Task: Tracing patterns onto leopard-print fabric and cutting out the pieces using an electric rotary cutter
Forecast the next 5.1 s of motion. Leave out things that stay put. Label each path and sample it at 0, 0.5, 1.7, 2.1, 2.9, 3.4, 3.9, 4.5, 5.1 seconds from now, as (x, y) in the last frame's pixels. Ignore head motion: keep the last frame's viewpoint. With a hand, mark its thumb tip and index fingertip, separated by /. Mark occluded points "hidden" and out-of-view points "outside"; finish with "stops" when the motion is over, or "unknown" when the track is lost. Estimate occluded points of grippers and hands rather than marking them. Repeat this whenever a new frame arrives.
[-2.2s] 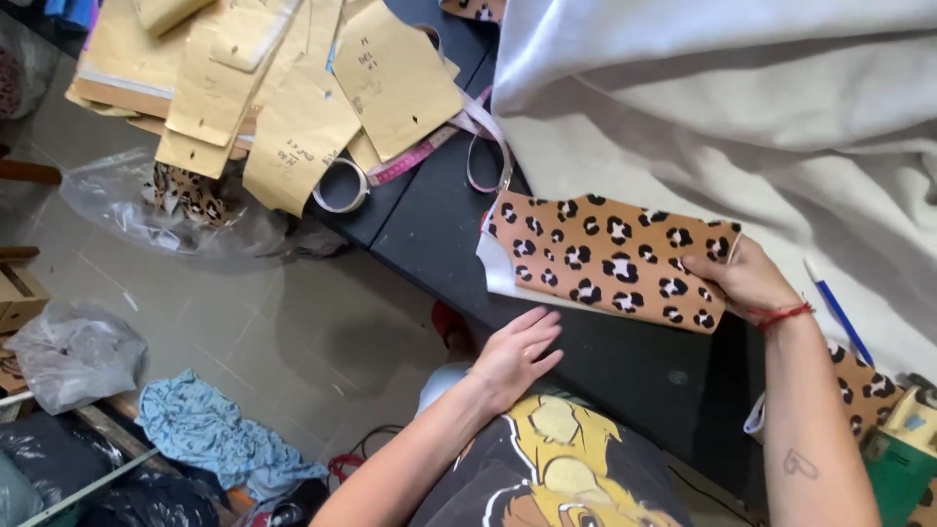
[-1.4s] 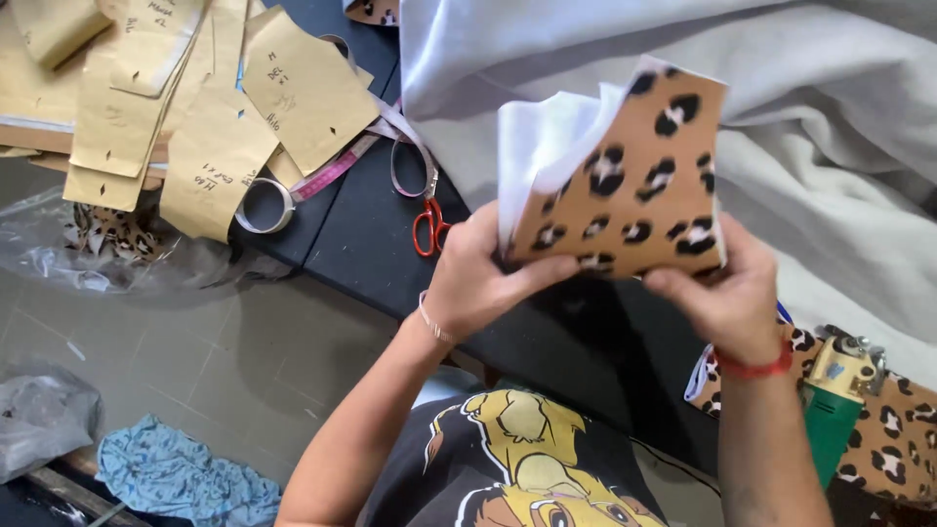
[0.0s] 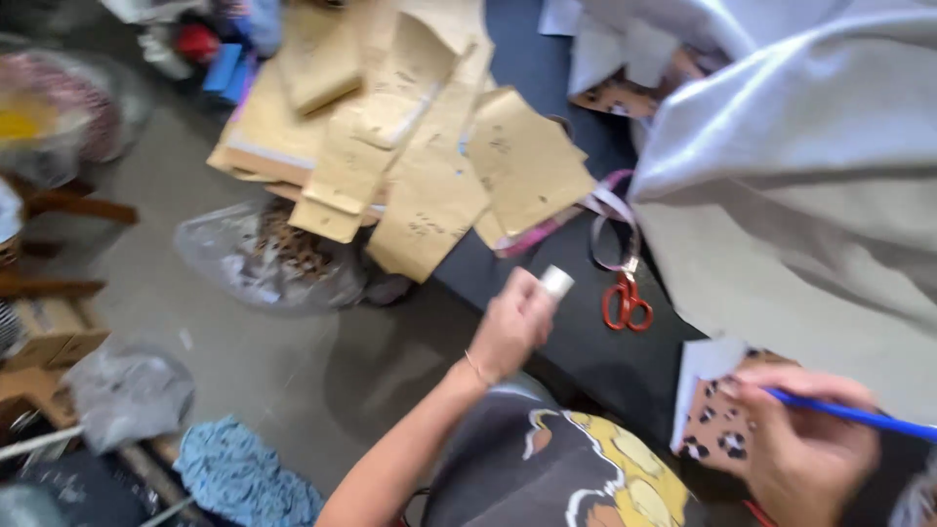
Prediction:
small cut leopard-print fabric piece: (720, 407) (720, 407) (720, 407) (720, 407) (753, 393) (543, 178) outside outside outside
blue and white pen: (849, 414) (813, 415) (700, 443) (766, 451) (761, 405) hidden hidden (616, 300) (609, 301)
roll of adhesive tape: (550, 285) (652, 399) hidden (519, 250) (521, 292) stops
brown paper pattern marked M DEL: (527, 161) (527, 161) (527, 161) (527, 161) (527, 161) (527, 161) (527, 161) (527, 161) (547, 162)
brown paper pattern marked M ESP: (427, 209) (427, 209) (427, 209) (427, 209) (427, 209) (427, 209) (427, 209) (427, 209) (451, 196)
left hand: (550, 298)/(535, 310) (639, 398)/(630, 404) (650, 361)/(642, 366) (563, 270)/(572, 251) (730, 440)/(697, 413) (513, 193)/(492, 164) outside (376, 131)/(370, 136) (391, 175)/(393, 162)
right hand: (740, 381)/(794, 388) (686, 359)/(689, 407) (671, 375)/(666, 379) (747, 415)/(745, 412) (750, 412)/(785, 384) unknown

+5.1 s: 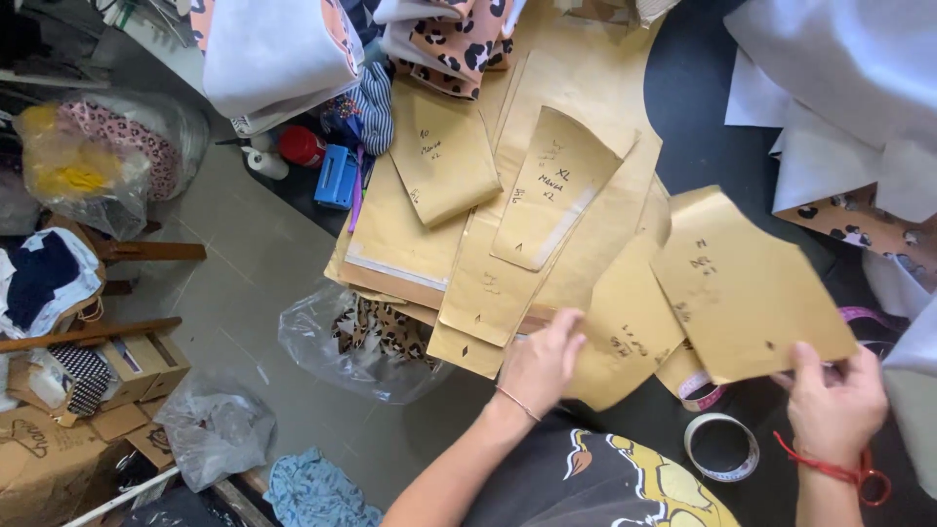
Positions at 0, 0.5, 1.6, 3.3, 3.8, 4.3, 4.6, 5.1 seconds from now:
brown paper pattern marked M DEL: (747, 290) (722, 251) (659, 268) stops
brown paper pattern marked M ESP: (622, 329) (592, 236) (538, 258) stops
large white fleece fabric: (857, 132) (857, 132) outside outside stops
left hand: (579, 339)/(578, 319) (582, 208)/(600, 174) outside outside outside outside outside outside
right hand: (807, 353)/(839, 341) (792, 346)/(817, 317) outside outside outside outside outside outside

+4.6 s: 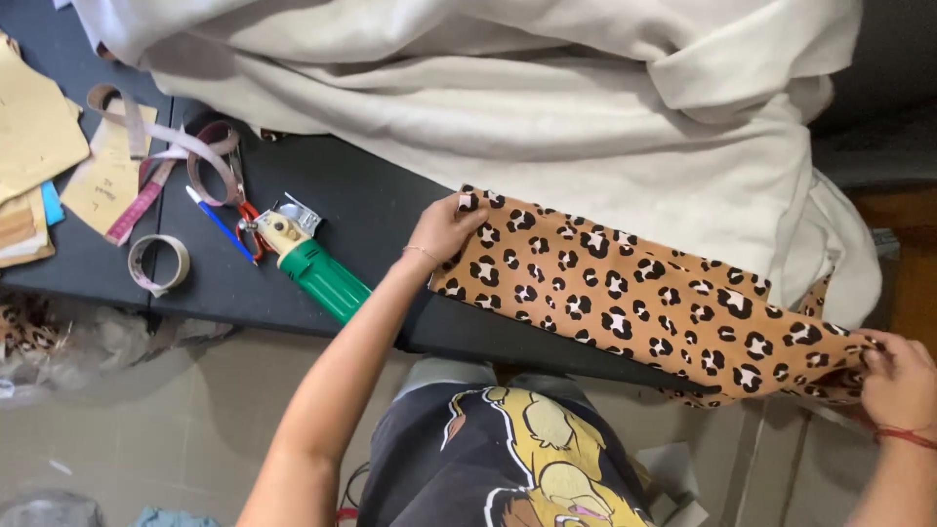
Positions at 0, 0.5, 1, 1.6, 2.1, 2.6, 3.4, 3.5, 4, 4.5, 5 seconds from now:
long leopard-print fabric strip: (644, 300) (642, 296) (636, 285) (642, 285) (635, 279) (632, 288) (633, 298) (641, 301) (656, 293) (566, 256) (566, 256)
left hand: (486, 212)/(483, 218) (463, 208)/(455, 196) (526, 255)/(535, 229) (576, 313)/(602, 287) (566, 313)/(588, 279) (501, 230)/(491, 222) (498, 215)/(481, 198) (499, 213)/(479, 197) (593, 282)/(598, 242) (402, 272)/(403, 242) (45, 254)/(42, 245)
right hand: (876, 356)/(861, 333) (879, 339)/(873, 318) (760, 275)/(759, 269) (680, 266)/(688, 265) (673, 266)/(679, 267) (678, 287)/(689, 268) (789, 305)/(805, 337) (784, 293)/(794, 317) (596, 282)/(604, 242) (562, 273)/(583, 245) (201, 264)/(221, 248)

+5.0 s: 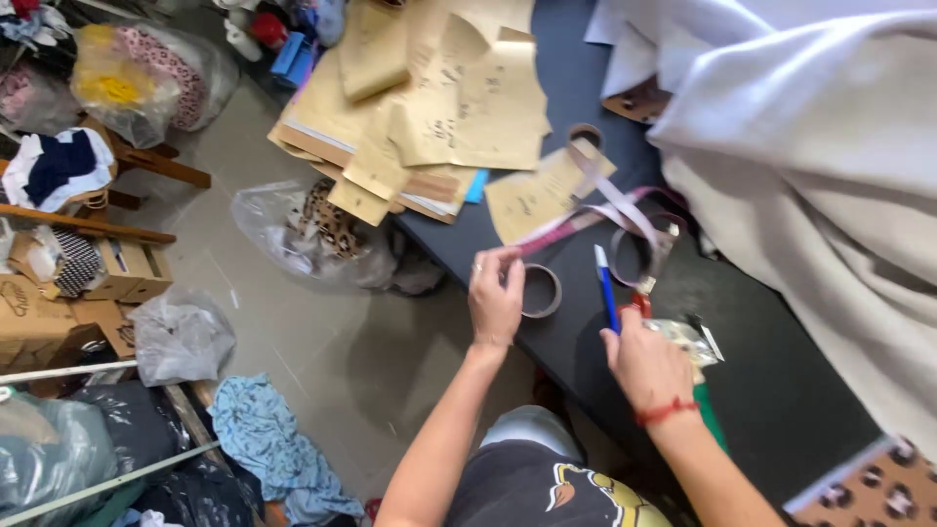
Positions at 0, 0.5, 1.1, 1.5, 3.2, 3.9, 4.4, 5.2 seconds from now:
blue and white pen: (608, 290) (606, 306) (808, 430) outside hidden outside outside outside
brown paper pattern marked M DEL: (495, 105) (506, 96) (778, 299) outside outside outside outside outside
brown paper pattern marked M ESP: (429, 129) (427, 127) (653, 328) (765, 337) (864, 301) stops
pink and white measuring tape: (615, 212) (615, 212) (615, 212) (615, 212) (628, 196) (671, 278) (659, 273) (661, 277)
left hand: (515, 262)/(518, 254) (495, 172)/(496, 148) (593, 277)/(593, 257) (739, 298)/(753, 301) (625, 172)/(618, 176) (912, 526)/(911, 507) (876, 475)/(858, 455) (871, 468)/(868, 461)
right hand: (604, 336)/(628, 333) (582, 314)/(585, 307) (766, 356)/(794, 338) outside outside outside (916, 514)/outside (922, 513)/outside

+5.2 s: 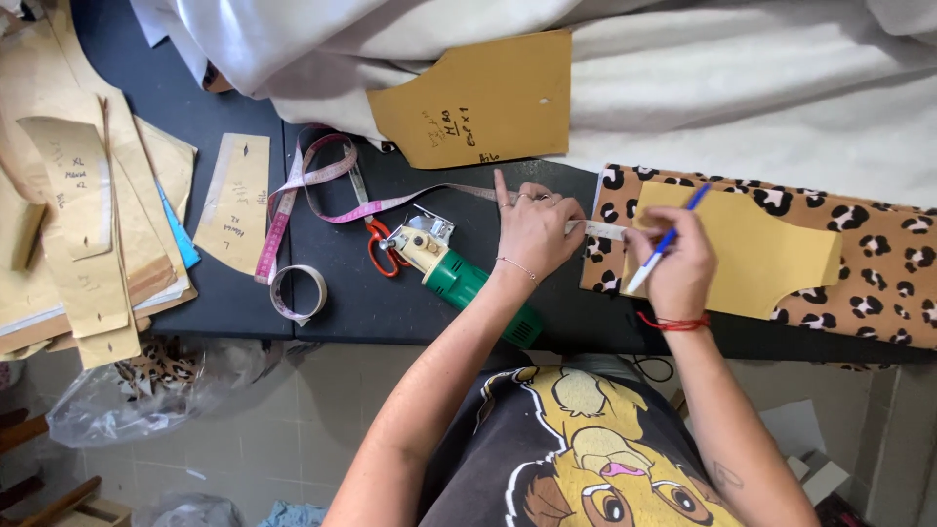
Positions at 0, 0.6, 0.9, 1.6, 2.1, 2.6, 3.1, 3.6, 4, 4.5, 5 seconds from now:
blue and white pen: (668, 239) (857, 275) (863, 274) (893, 283) (886, 278) (868, 271) (865, 268) (866, 267) (866, 271) (817, 277) (682, 279)
brown paper pattern marked M DEL: (739, 256) (709, 252) (713, 252) (741, 255) (726, 252) (715, 248) (716, 253) (717, 250) (714, 251) (720, 245) (746, 250)
left hand: (581, 225)/(574, 222) (575, 221)/(570, 225) (578, 225)/(580, 218) (588, 212)/(575, 215) (570, 221)/(561, 215) (567, 223)/(556, 216) (568, 223)/(558, 216) (567, 219)/(561, 206) (559, 218)/(556, 214) (563, 217)/(558, 214) (572, 219)/(566, 212)
right hand: (626, 229)/(649, 213) (805, 252)/(847, 251) (808, 254)/(852, 252) (854, 256)/(892, 258) (837, 256)/(881, 255) (814, 251)/(860, 247) (817, 250)/(854, 243) (818, 247)/(857, 244) (816, 251)/(857, 251) (759, 258)/(808, 240) (646, 282)/(649, 241)

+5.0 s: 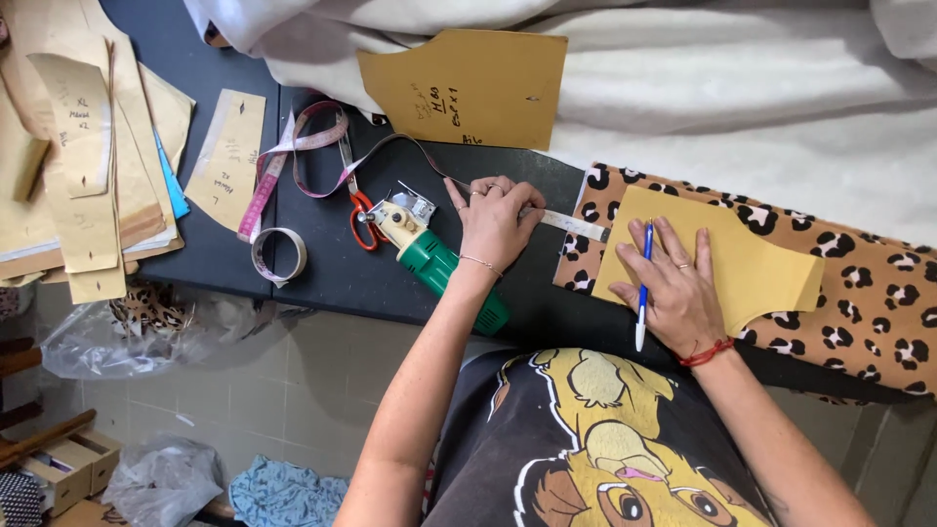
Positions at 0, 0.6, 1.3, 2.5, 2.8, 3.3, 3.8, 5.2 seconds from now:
blue and white pen: (644, 285) (646, 283) (712, 284) (718, 202) (773, 215) (819, 268) (887, 291) (838, 369)
left hand: (545, 213)/(539, 206) (545, 214)/(540, 206) (634, 269)/(647, 226) (681, 292)/(692, 241) (675, 292)/(695, 237) (687, 280)/(717, 237) (700, 264)/(727, 236) (750, 293)/(788, 290)
right hand: (609, 285)/(617, 244) (611, 282)/(619, 247) (681, 267)/(697, 240) (675, 197)/(675, 187) (721, 210)/(725, 199) (779, 238)/(783, 233) (843, 267)/(843, 262) (822, 338)/(819, 330)

